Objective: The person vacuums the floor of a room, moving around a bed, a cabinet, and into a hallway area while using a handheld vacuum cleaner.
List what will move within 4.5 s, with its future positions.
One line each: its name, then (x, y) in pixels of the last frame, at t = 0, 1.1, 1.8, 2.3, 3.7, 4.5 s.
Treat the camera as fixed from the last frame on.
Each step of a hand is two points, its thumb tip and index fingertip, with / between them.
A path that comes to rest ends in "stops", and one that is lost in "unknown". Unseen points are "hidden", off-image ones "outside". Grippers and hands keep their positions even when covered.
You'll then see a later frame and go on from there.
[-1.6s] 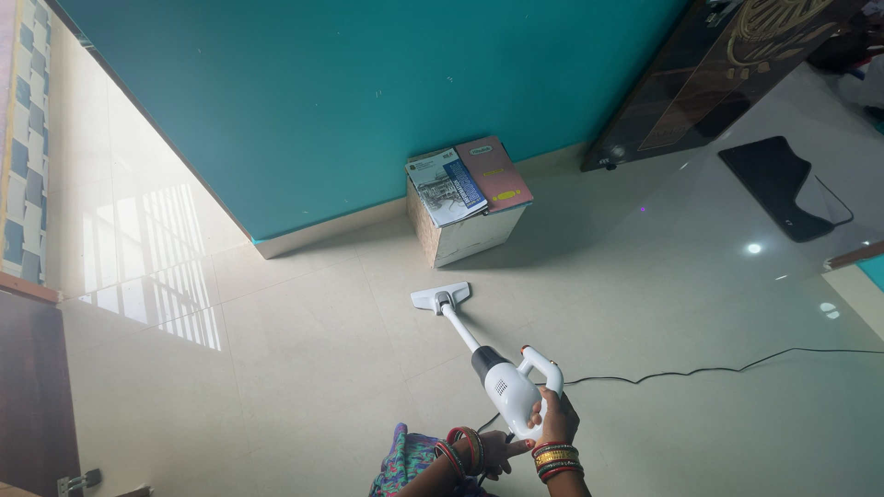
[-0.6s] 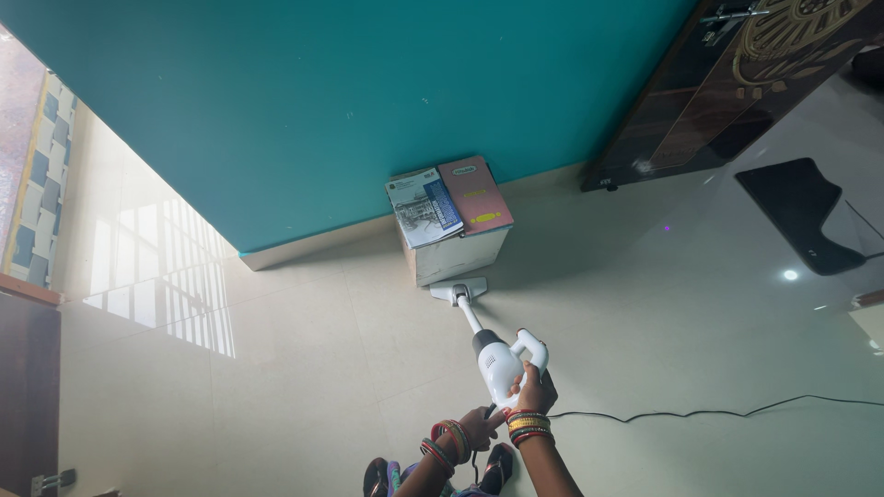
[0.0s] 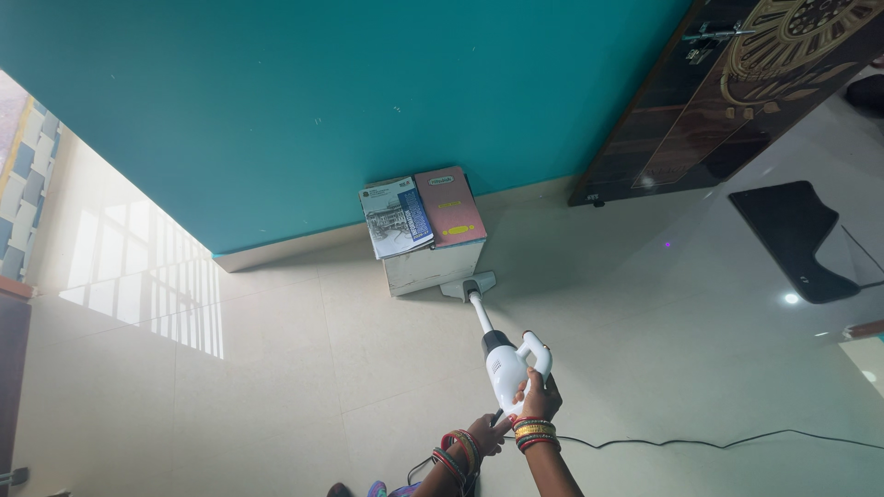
white corded stick vacuum cleaner: (503, 360) (500, 466) outside outside outside outside
left hand: (518, 415)/(504, 426) outside outside outside outside outside
right hand: (530, 369)/(526, 373) (542, 467)/(541, 467) outside outside outside outside

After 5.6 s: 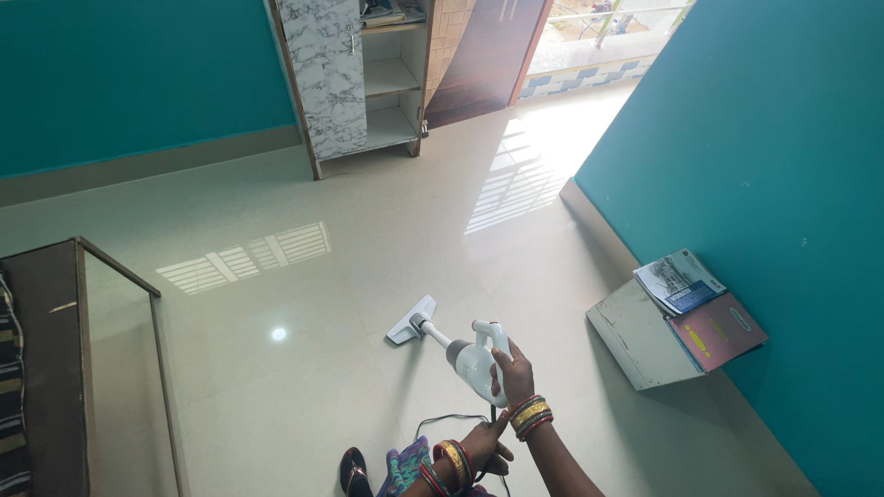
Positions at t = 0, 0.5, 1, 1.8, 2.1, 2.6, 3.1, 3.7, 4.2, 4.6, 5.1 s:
white corded stick vacuum cleaner: (468, 360) (530, 386) (591, 428) outside outside outside outside outside outside outside outside
left hand: (506, 409)/(503, 432) (586, 494)/(567, 493) outside outside outside outside outside outside outside outside outside
right hand: (495, 349)/(496, 332) (560, 370)/(555, 352) (628, 415)/(621, 393) outside outside outside outside outside outside outside outside

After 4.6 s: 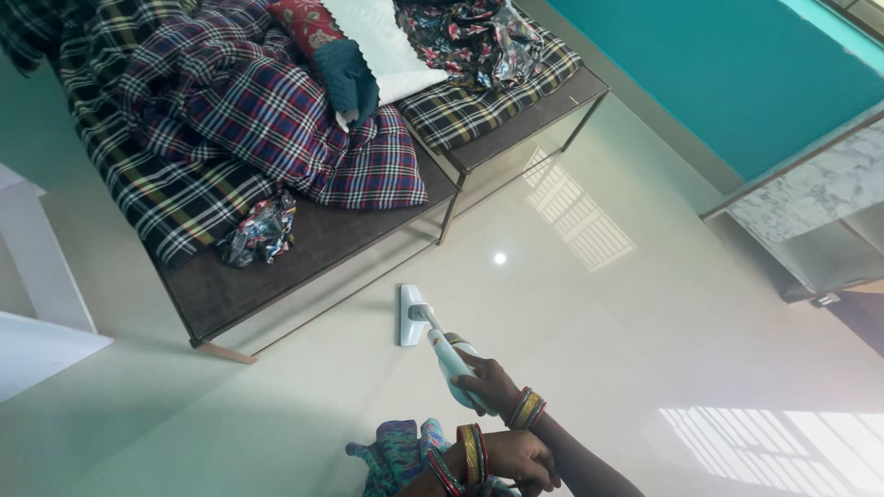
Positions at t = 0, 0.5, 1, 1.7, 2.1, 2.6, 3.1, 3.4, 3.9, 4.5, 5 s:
white corded stick vacuum cleaner: (450, 358) (443, 397) (412, 439) outside outside outside outside outside outside outside outside
left hand: (549, 482)/(551, 483) (528, 492)/(524, 480) outside outside outside outside outside outside outside outside outside
right hand: (456, 377)/(449, 346) (451, 414)/(443, 379) (423, 470)/(408, 433) outside outside outside outside outside outside outside outside

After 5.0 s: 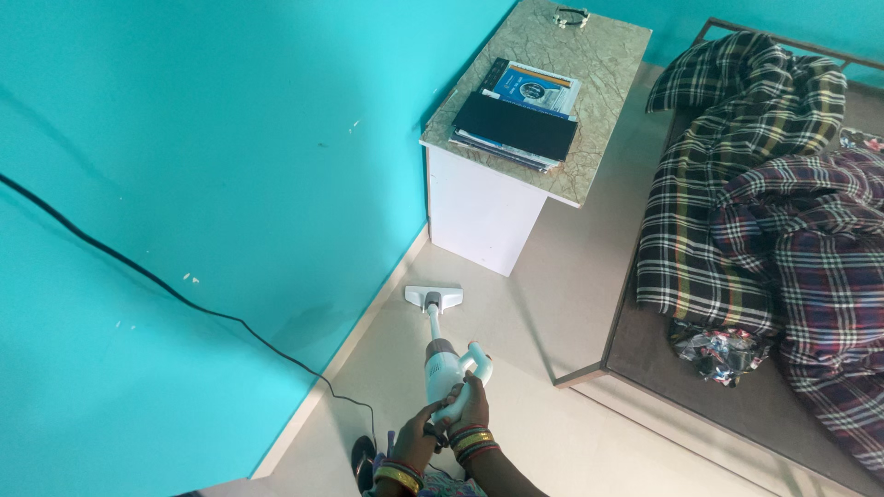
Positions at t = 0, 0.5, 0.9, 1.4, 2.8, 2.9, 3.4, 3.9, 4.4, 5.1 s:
white corded stick vacuum cleaner: (445, 367) (394, 327) (388, 303) (413, 313) (529, 430) (537, 427) (568, 401) (568, 389) (564, 333) (568, 313)
left hand: (446, 421)/(444, 404) (379, 369)/(382, 351) (370, 339)/(374, 329) (393, 353)/(408, 343) outside/(546, 475) outside/(547, 479) (565, 442)/(565, 424) (562, 432)/(559, 416) (548, 360)/(550, 353) (555, 343)/(559, 337)
right hand: (469, 372)/(461, 386) (404, 335)/(398, 342) (397, 310)/(396, 312) (428, 324)/(426, 326) (571, 481)/(560, 480) (575, 476)/(562, 474) (589, 428)/(573, 426) (594, 425)/(572, 419) (583, 364)/(564, 359) (597, 353)/(575, 348)

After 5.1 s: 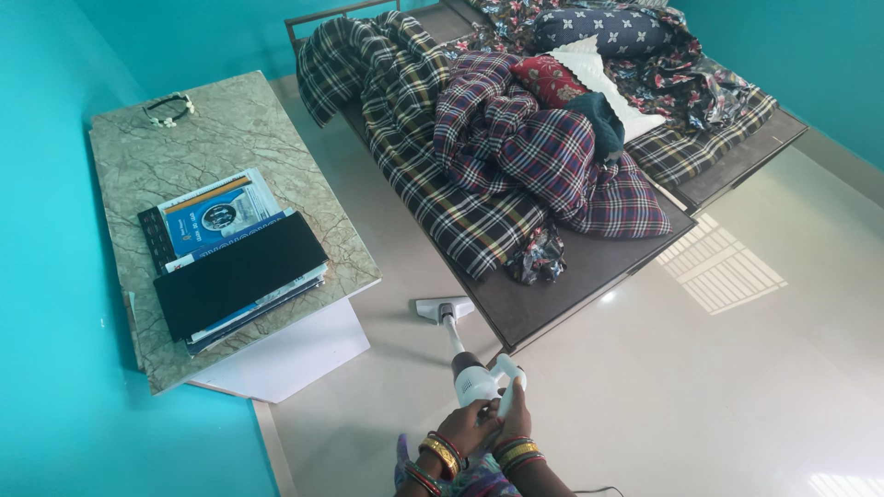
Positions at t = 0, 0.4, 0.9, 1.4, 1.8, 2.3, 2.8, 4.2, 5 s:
white corded stick vacuum cleaner: (472, 378) (467, 345) (461, 290) (457, 284) (458, 286) (431, 269) (392, 241) (390, 201) (398, 177)
left hand: (500, 423)/(490, 406) (491, 384)/(481, 370) (487, 325)/(472, 316) (502, 310)/(489, 319) (503, 307)/(492, 317) (467, 295)/(456, 292) (421, 270)/(410, 266) (394, 223)/(381, 230) (417, 212)/(413, 211)
right hand: (520, 380)/(502, 392) (501, 342)/(487, 356) (481, 287)/(475, 303) (475, 280)/(479, 295) (482, 274)/(481, 293) (463, 245)/(457, 264) (424, 220)/(417, 238) (427, 191)/(414, 207) (429, 157)/(416, 175)

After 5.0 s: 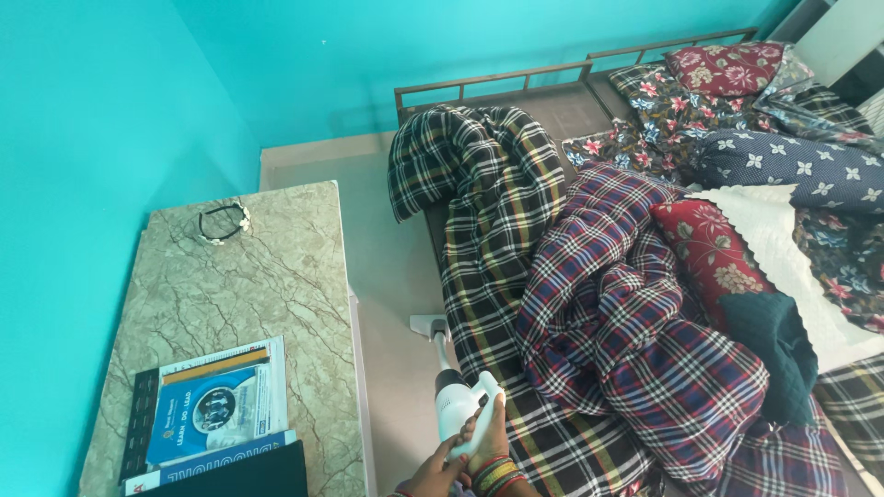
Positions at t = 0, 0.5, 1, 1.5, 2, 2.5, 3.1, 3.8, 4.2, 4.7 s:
white corded stick vacuum cleaner: (456, 396) (458, 370) (452, 324) (432, 278) (413, 251) (402, 238) (389, 206) (353, 182) (347, 176) (362, 183)
left hand: (466, 457)/(464, 436) (468, 421)/(463, 405) (469, 371)/(461, 360) (442, 325)/(438, 317) (438, 299)/(429, 292) (453, 282)/(447, 269) (440, 236)/(438, 243) (400, 219)/(379, 228) (370, 207)/(359, 215) (369, 212)/(362, 219)
right hand: (503, 395)/(478, 414) (496, 368)/(476, 386) (487, 320)/(471, 337) (459, 269)/(445, 286) (429, 239)/(423, 257) (416, 229)/(421, 248) (403, 204)/(412, 222) (378, 168)/(375, 185) (384, 160)/(373, 174) (402, 166)/(387, 179)

